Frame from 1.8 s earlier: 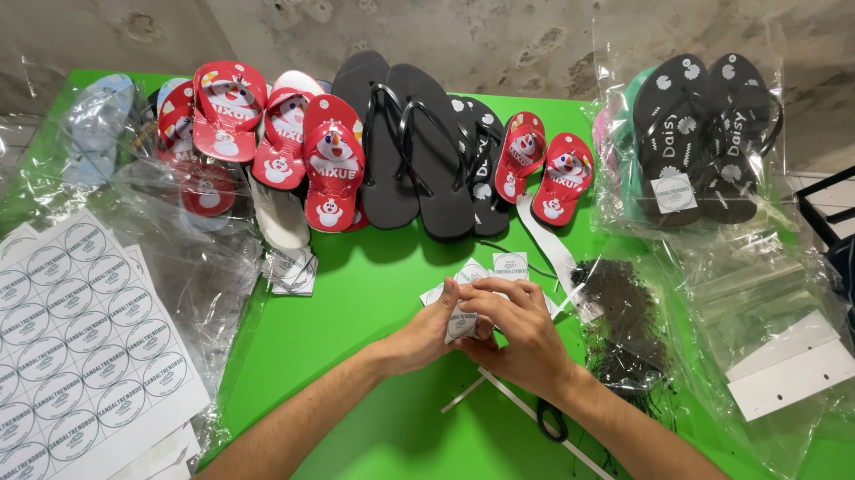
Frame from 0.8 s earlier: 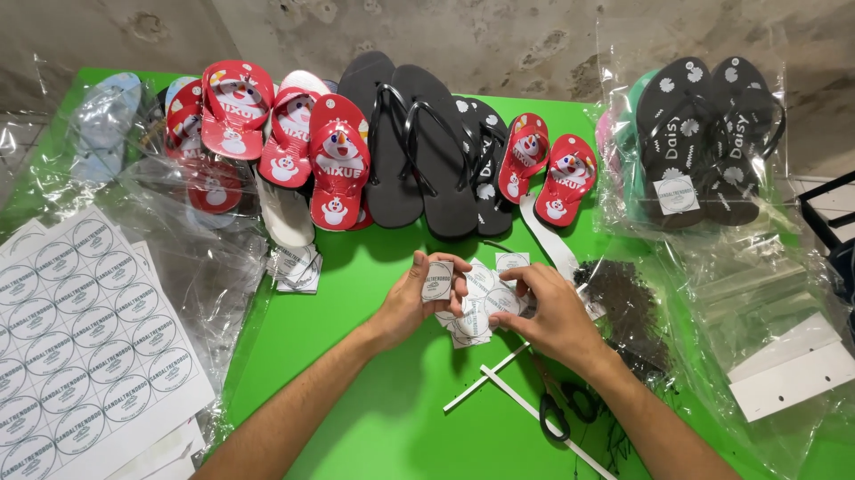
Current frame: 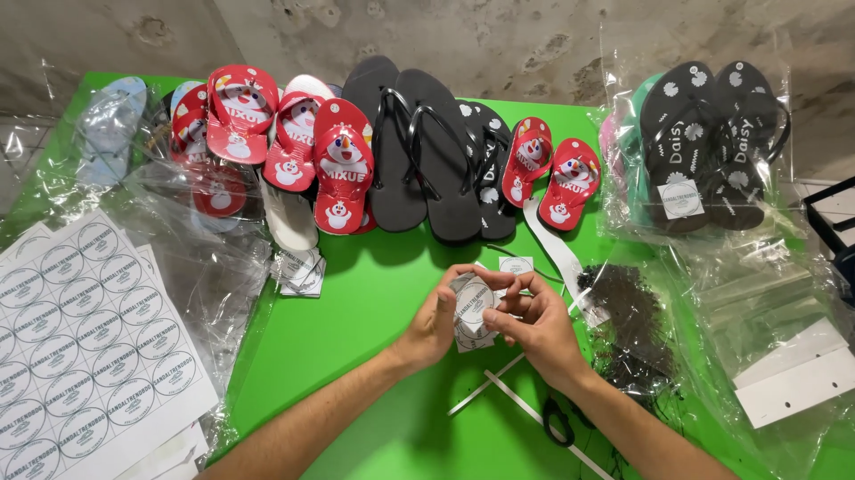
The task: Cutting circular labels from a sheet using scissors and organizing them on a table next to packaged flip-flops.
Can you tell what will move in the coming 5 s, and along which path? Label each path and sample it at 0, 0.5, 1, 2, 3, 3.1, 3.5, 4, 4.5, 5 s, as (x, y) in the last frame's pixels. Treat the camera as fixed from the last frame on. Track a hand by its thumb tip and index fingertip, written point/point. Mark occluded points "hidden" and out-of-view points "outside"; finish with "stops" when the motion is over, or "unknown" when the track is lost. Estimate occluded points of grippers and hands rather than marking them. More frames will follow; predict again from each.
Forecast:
stack of cut paper labels: (470, 301) (463, 300) (453, 291) (420, 266) (457, 310) (454, 304) (429, 276) (433, 279) (454, 299) (461, 305)
left hand: (444, 282)/(497, 271) (440, 269)/(494, 284) (444, 267)/(480, 288) (386, 237)/(445, 256) (453, 270)/(490, 299) (450, 270)/(487, 299) (408, 242)/(456, 269) (410, 245)/(456, 272) (443, 267)/(481, 299) (450, 276)/(498, 296)
right hand: (483, 313)/(508, 294) (477, 321)/(497, 316) (477, 320)/(481, 307) (486, 293)/(486, 286) (444, 321)/(450, 290) (443, 338)/(452, 284) (487, 312)/(486, 295) (484, 315)/(485, 307) (478, 300)/(476, 290) (457, 308)/(460, 281)

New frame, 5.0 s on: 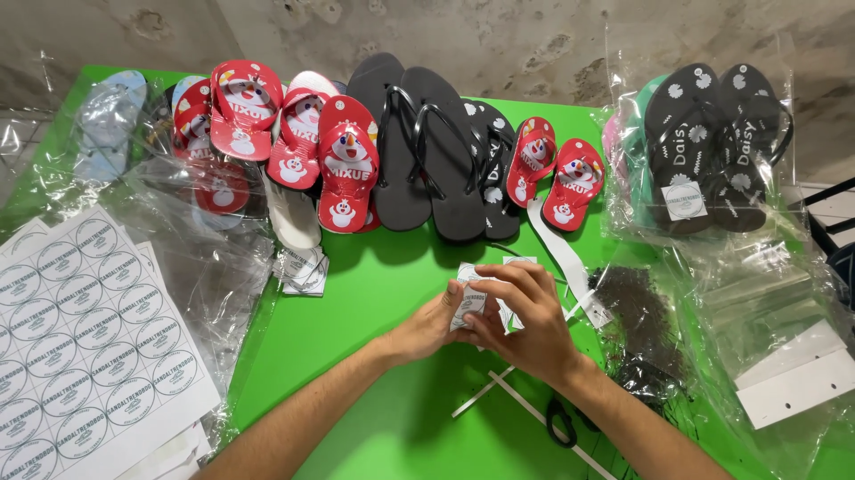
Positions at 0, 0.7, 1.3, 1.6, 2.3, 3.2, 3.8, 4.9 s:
stack of cut paper labels: (469, 305) (460, 294) (435, 276) (437, 277) (455, 288) (465, 305) (471, 314) (430, 277)
left hand: (458, 276)/(504, 297) (473, 284)/(498, 293) (417, 247)/(463, 273) (422, 248)/(465, 273) (476, 289)/(484, 290) (453, 272)/(503, 296) (459, 284)/(502, 308) (403, 247)/(455, 270)
right hand: (465, 309)/(469, 282) (453, 340)/(463, 275) (484, 332)/(487, 296) (490, 310)/(490, 304) (499, 290)/(517, 240) (484, 304)/(481, 286) (455, 331)/(465, 289) (486, 294)/(493, 291)

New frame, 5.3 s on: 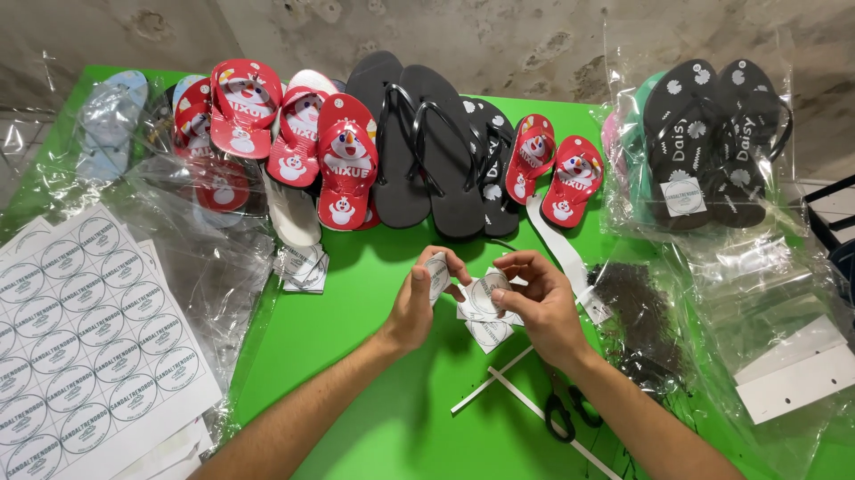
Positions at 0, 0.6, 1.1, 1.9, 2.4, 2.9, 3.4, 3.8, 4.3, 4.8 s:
stack of cut paper labels: (437, 275) (463, 293) (456, 287) (455, 290) (448, 286) (444, 281) (416, 264) (435, 271) (415, 264) (415, 266)
loose bunch of cut paper labels: hidden hidden hidden (506, 307) (506, 307) (507, 293) (503, 263) (490, 283) (506, 298) (519, 256)
left hand: (411, 265)/(460, 268) (447, 318)/(490, 278) (473, 288)/(487, 298) (471, 297)/(487, 295) (450, 261)/(476, 286) (445, 258)/(469, 282) (432, 251)/(441, 267) (445, 262)/(463, 269) (447, 257)/(443, 259) (446, 256)/(444, 259)
right hand: (494, 292)/(499, 264) (473, 298)/(499, 290) (466, 310)/(484, 305) (452, 334)/(476, 309) (517, 269)/(524, 251) (503, 302)/(514, 273) (520, 265)/(525, 252) (501, 279)/(507, 268) (507, 295)/(502, 282) (521, 269)/(520, 248)

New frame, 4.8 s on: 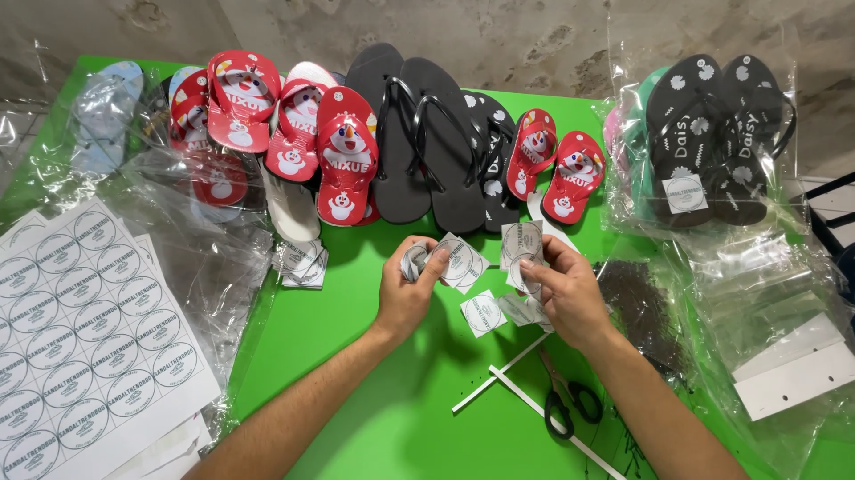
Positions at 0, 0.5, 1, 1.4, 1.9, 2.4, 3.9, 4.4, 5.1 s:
stack of cut paper labels: (414, 261) (420, 266) (449, 280) (463, 293) (463, 291) (440, 270) (439, 280) (441, 285) (452, 281)
loose bunch of cut paper labels: (521, 252) (524, 259) (505, 272) (502, 274) (507, 270) (496, 306) (491, 298) (487, 283) (495, 280)
left hand: (446, 252)/(443, 254) (453, 259)/(446, 263) (467, 272)/(477, 274) (455, 261)/(486, 282) (465, 275)/(491, 278) (435, 253)/(462, 264) (427, 248)/(470, 273) (450, 278)/(476, 260) (467, 275)/(481, 264)
right hand: (521, 265)/(520, 243) (516, 267)/(524, 257) (494, 283)/(507, 268) (494, 282)/(510, 270) (501, 278)/(504, 277) (494, 320)/(499, 303) (487, 311)/(500, 303) (492, 289)/(500, 276) (489, 287)/(494, 277)

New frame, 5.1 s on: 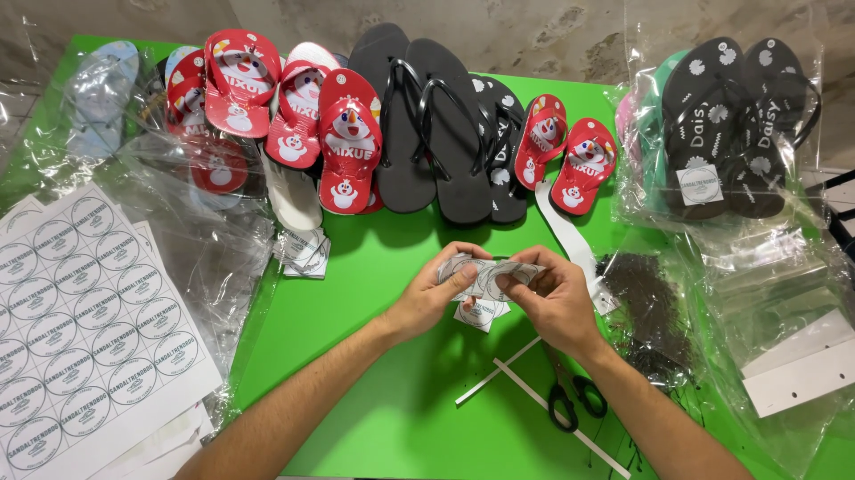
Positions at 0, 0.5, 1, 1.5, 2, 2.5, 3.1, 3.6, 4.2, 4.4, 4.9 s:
stack of cut paper labels: (457, 273) (453, 274) (456, 267) (451, 269) (448, 270) (446, 268) (449, 268) (457, 268) (456, 276) (466, 279) (465, 289)
left hand: (473, 268)/(487, 256) (458, 262)/(479, 246) (470, 263)/(488, 247) (461, 277)/(485, 240) (459, 285)/(485, 245) (453, 255)/(488, 247) (461, 258)/(489, 258) (471, 264)/(496, 264) (478, 274)/(503, 272) (480, 276)/(502, 276) (492, 286)/(507, 304)
right hand: (495, 281)/(501, 270) (511, 262)/(509, 249) (503, 273)/(506, 262) (503, 269)/(504, 252) (506, 266)/(511, 257) (502, 273)/(508, 265) (507, 265)/(509, 259) (502, 262)/(502, 253) (499, 272)/(504, 256) (488, 284)/(505, 267) (477, 290)/(491, 248)

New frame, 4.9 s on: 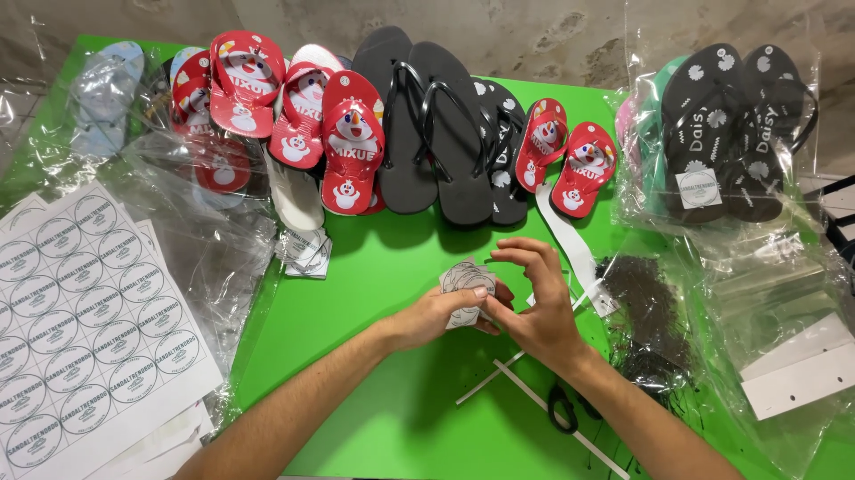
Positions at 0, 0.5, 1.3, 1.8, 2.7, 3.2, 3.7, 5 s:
stack of cut paper labels: (466, 291) (475, 304) (473, 311) (475, 307) (439, 261) (460, 279) (476, 300) (437, 259)
square white paper label: hidden (560, 294) (560, 294) (560, 294) (560, 294) (560, 294) hidden (509, 292)
left hand: (493, 287)/(508, 305) (480, 273)/(505, 274) (473, 273)/(504, 307) (468, 271)/(515, 305) (413, 228)/(468, 249) (442, 243)/(492, 273) (467, 270)/(510, 294) (408, 229)/(462, 250)
right hand: (478, 291)/(493, 250) (463, 322)/(472, 262) (462, 321)/(466, 278) (468, 319)/(469, 276) (473, 324)/(478, 292) (499, 290)/(501, 283) (472, 304)/(480, 276) (490, 296)/(490, 293)

